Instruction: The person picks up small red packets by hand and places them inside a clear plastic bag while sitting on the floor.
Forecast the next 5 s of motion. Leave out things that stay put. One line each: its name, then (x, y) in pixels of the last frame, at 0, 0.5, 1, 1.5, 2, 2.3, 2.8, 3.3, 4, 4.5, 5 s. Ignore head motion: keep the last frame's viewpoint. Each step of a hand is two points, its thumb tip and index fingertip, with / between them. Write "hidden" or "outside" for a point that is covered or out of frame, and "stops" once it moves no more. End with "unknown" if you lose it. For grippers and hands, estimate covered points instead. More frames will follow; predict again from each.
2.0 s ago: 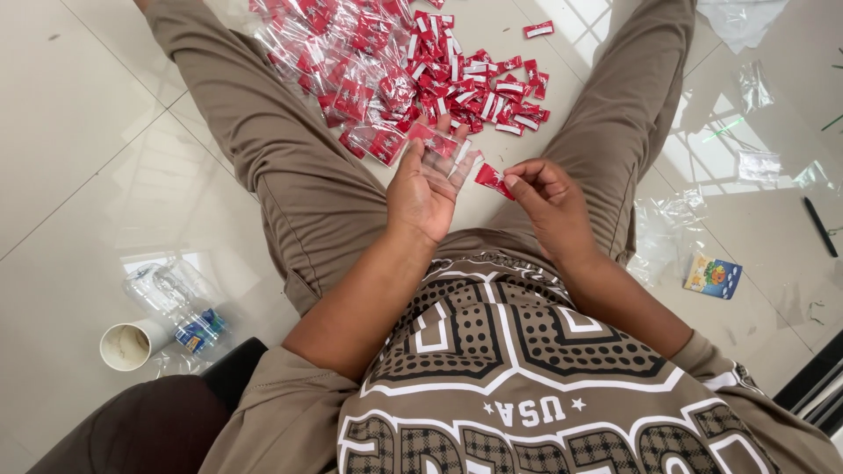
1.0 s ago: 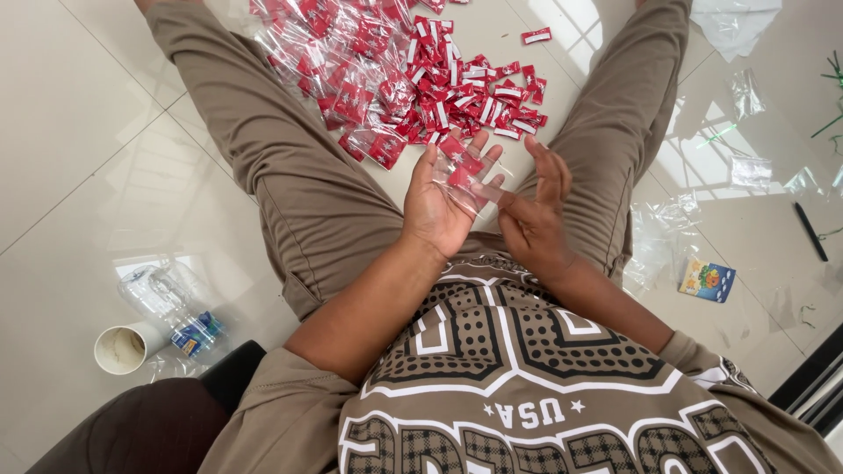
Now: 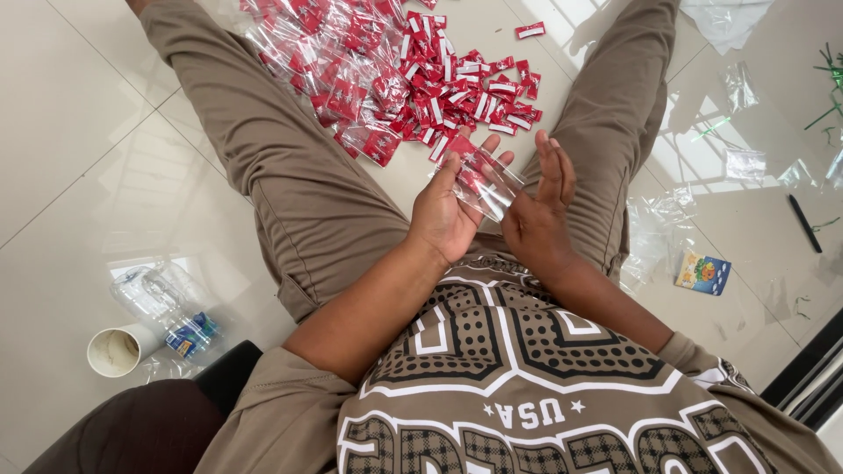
clear plastic bag with red packets: (482, 179) (470, 169) (468, 175) (465, 170) (475, 176) (471, 172) (395, 136) (409, 141) (435, 141) (471, 149) (480, 162)
small red packet: hidden hidden hidden hidden hidden hidden (470, 160) (473, 162) (527, 155) (517, 179) (485, 190)
left hand: (452, 154)/(466, 130) (446, 156)/(462, 135) (451, 159)/(462, 134) (448, 160)/(460, 130) (444, 157)/(460, 134) (442, 158)/(458, 134) (359, 134)/(374, 110) (373, 138)/(385, 113) (399, 130)/(415, 99) (431, 134)/(450, 100) (440, 142)/(462, 108)
right hand: (511, 195)/(485, 171) (512, 197)/(483, 173) (509, 193)/(478, 169) (513, 195)/(482, 167) (494, 201)/(468, 177) (502, 199)/(474, 173) (514, 151)/(502, 139) (496, 174)/(493, 166) (520, 166)/(528, 147) (526, 187)/(528, 186) (511, 202)/(487, 194)

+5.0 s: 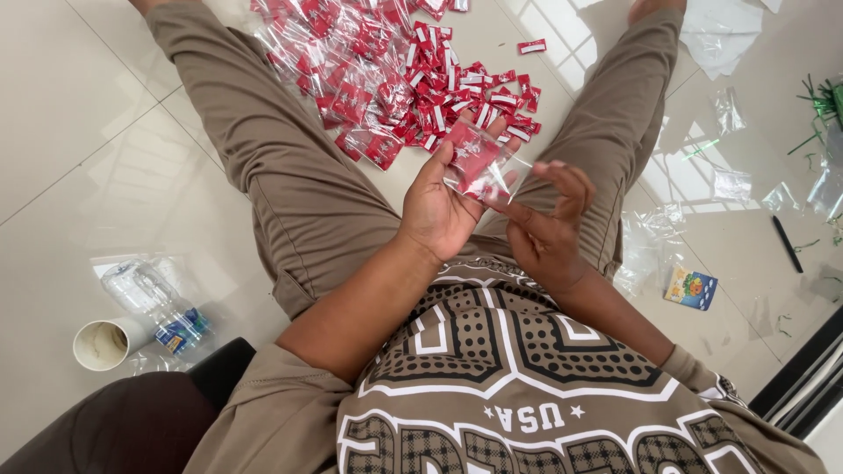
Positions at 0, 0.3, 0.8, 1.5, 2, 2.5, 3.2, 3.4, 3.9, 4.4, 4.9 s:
clear plastic bag with red packets: (483, 165) (480, 166) (482, 169) (487, 176) (491, 181) (489, 184) (485, 182) stops
small red packet: (489, 191) (477, 184) (476, 180) (472, 185) stops
left hand: (445, 143)/(467, 111) (423, 136)/(472, 116) (456, 150)/(473, 121) (453, 142)/(488, 121) (461, 136)/(483, 107) (460, 147)/(479, 116) (468, 154)/(474, 117) (470, 155)/(478, 119) (473, 158)/(483, 126) stops
right hand: (513, 205)/(491, 196) (504, 207)/(476, 190) (489, 226)/(467, 187) (495, 219)/(474, 189) (504, 217)/(481, 192) (518, 209)/(490, 187) (516, 211)/(491, 187) (515, 207)/(489, 179) (524, 204)/(499, 171) (520, 204)/(494, 172) (518, 207)/(490, 177)

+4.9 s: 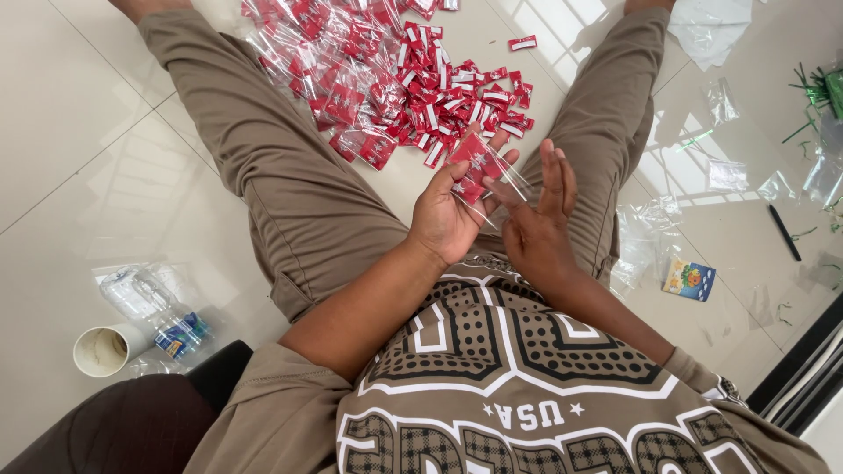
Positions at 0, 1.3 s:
left hand: (463, 160)/(482, 128) (468, 178)/(474, 120)

